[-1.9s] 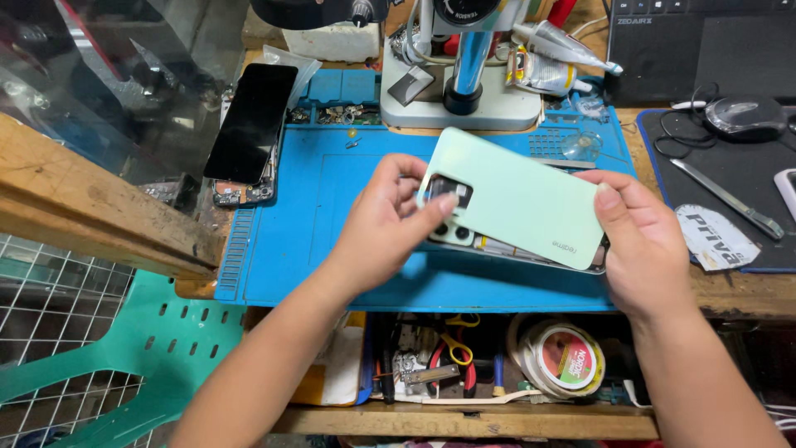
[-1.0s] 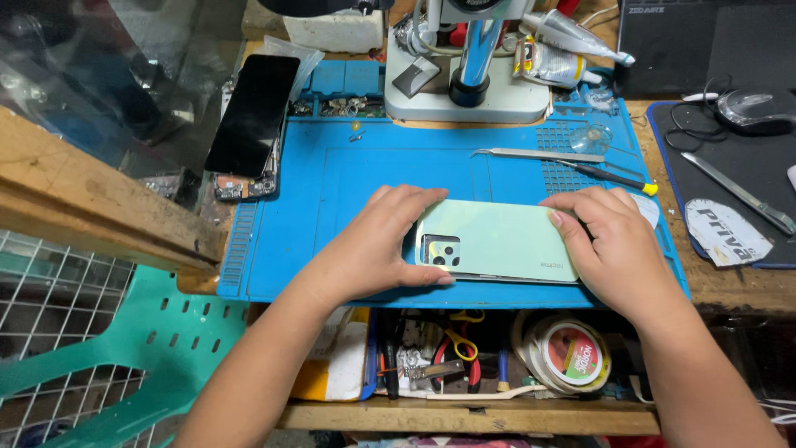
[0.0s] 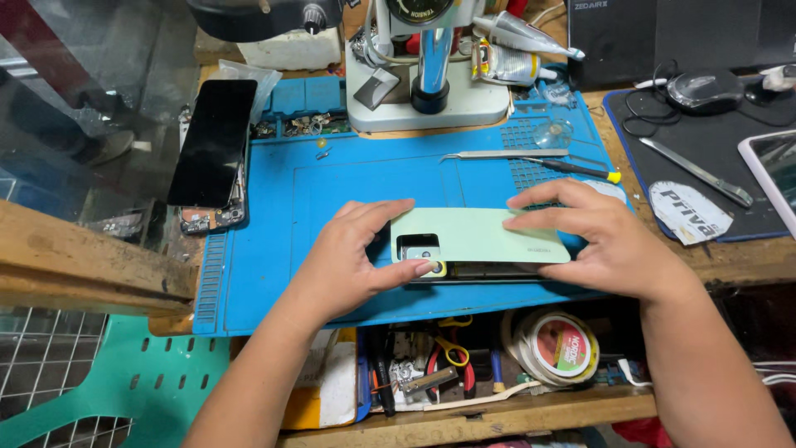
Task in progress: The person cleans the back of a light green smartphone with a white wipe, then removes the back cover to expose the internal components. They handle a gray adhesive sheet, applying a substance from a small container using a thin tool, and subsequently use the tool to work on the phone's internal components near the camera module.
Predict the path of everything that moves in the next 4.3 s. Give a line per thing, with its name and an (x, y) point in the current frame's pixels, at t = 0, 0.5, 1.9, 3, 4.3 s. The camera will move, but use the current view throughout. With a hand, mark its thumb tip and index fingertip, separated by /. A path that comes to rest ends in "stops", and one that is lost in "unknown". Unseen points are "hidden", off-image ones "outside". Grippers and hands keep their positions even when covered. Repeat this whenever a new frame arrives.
phone back cover, light green outside and gray inside: (480, 235) (485, 224) (511, 171) (494, 124) (546, 129)
left hand: (426, 270)/(409, 202) (426, 266)/(409, 200) (420, 269)/(400, 194) (406, 243)/(404, 219) (386, 220)/(383, 227)
right hand: (541, 273)/(514, 226) (547, 225)/(529, 211) (594, 156)/(600, 135) (569, 97)/(573, 83) (623, 127)/(636, 118)

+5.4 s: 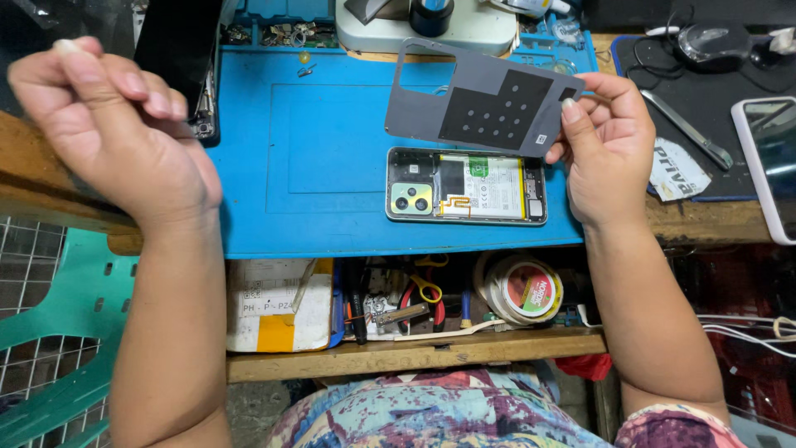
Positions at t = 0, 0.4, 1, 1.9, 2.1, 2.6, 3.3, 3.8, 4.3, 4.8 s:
phone back cover, light green outside and gray inside: (483, 101) (480, 111) (484, 121) (388, 130) (353, 116) (401, 155) (463, 213) stops
smartphone body with exposed battery and green camera module: (466, 187) (466, 187) (466, 187) (466, 187) (464, 191) (459, 123) (453, 114) stops
left hand: (113, 59)/(123, 70) (273, 95)/(245, 106) (376, 139)/(383, 104) (357, 143)/(360, 126) (321, 122)/(332, 107) (377, 164)/(379, 142) (418, 218)/(395, 174) (460, 273)/(470, 229) (462, 269)/(465, 232) (456, 266)/(464, 218)
right hand: (569, 104)/(580, 83) (565, 108)/(575, 89) (567, 110)/(572, 95) (484, 257)/(486, 148) (468, 242)/(459, 160) (467, 163)/(449, 86) (504, 193)/(484, 174) (499, 198)/(472, 183) (479, 188)/(430, 176) (479, 188)/(441, 178)

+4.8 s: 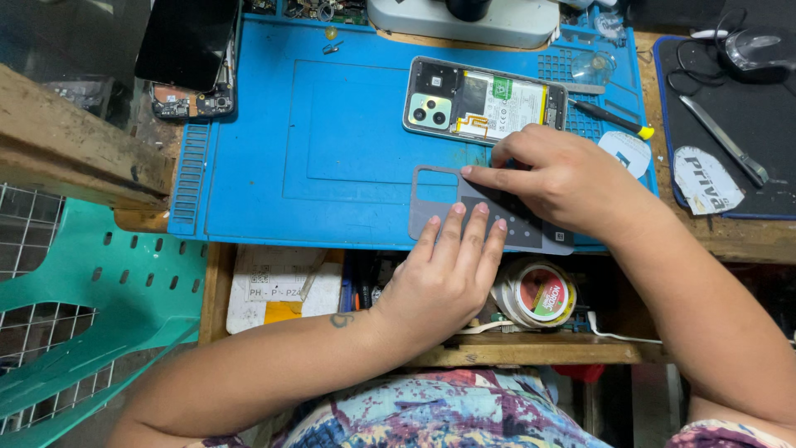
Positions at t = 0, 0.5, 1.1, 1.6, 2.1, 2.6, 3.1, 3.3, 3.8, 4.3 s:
right hand: (510, 188)/(471, 176) (509, 186)/(475, 176) (484, 186)/(439, 172) (491, 195)/(455, 177) (491, 196)/(448, 180) (490, 191)/(450, 176) (477, 187)/(441, 178) (478, 188)/(442, 176) (480, 186)/(446, 177) (473, 188)/(438, 177)

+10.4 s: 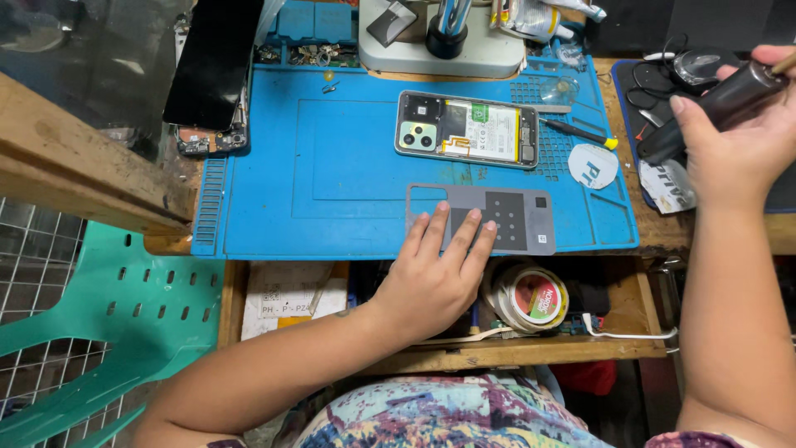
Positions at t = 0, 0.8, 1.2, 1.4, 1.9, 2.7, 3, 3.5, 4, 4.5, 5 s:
black rotary tool with thin metal rod: (714, 109) (601, 232) (641, 240) (635, 247) (635, 227) (585, 239) (584, 235) (581, 227) (581, 226) (579, 220) (634, 231)
left hand: (475, 273)/(485, 227) (472, 277)/(477, 233) (469, 262)/(475, 231) (477, 258)/(472, 228) (474, 256)/(470, 225) (463, 255)/(469, 223) (465, 256)/(470, 224) (464, 256)/(470, 224) (464, 258)/(470, 224) (464, 257)/(470, 224) (451, 250)/(455, 185)
right hand: (685, 114)/(759, 69) (583, 253)/(605, 189) (643, 214)/(630, 172) (624, 234)/(616, 190) (660, 199)/(640, 167) (576, 259)/(556, 218) (574, 254)/(552, 213) (571, 248)/(548, 206) (572, 246)/(550, 205) (570, 240)/(548, 200) (628, 237)/(637, 180)

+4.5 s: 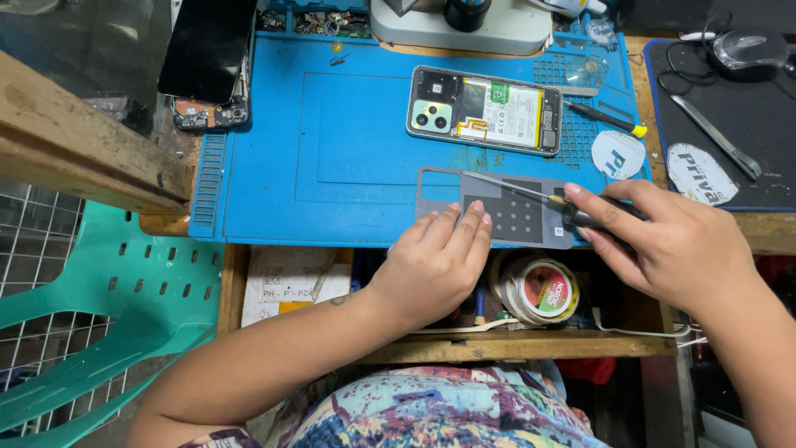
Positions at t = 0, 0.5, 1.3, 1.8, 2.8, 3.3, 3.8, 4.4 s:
phone back cover, light green outside and gray inside: (494, 207) (494, 208) (477, 204) (466, 218) (462, 222) stops
black rotary tool with thin metal rod: (599, 214) (660, 228) (634, 313) (609, 330) (646, 306) (663, 311) (643, 309) (645, 307)
left hand: (475, 250)/(483, 215) (462, 243)/(469, 173) (460, 267)/(434, 181) (444, 284)/(417, 192) (466, 276)/(475, 215) stops
right hand: (588, 234)/(568, 191) (653, 235)/(668, 173) (622, 322)/(626, 268) (598, 338)/(600, 287) (628, 320)/(633, 269) (646, 314)/(653, 264) (629, 323)/(631, 269) (628, 324)/(632, 271)

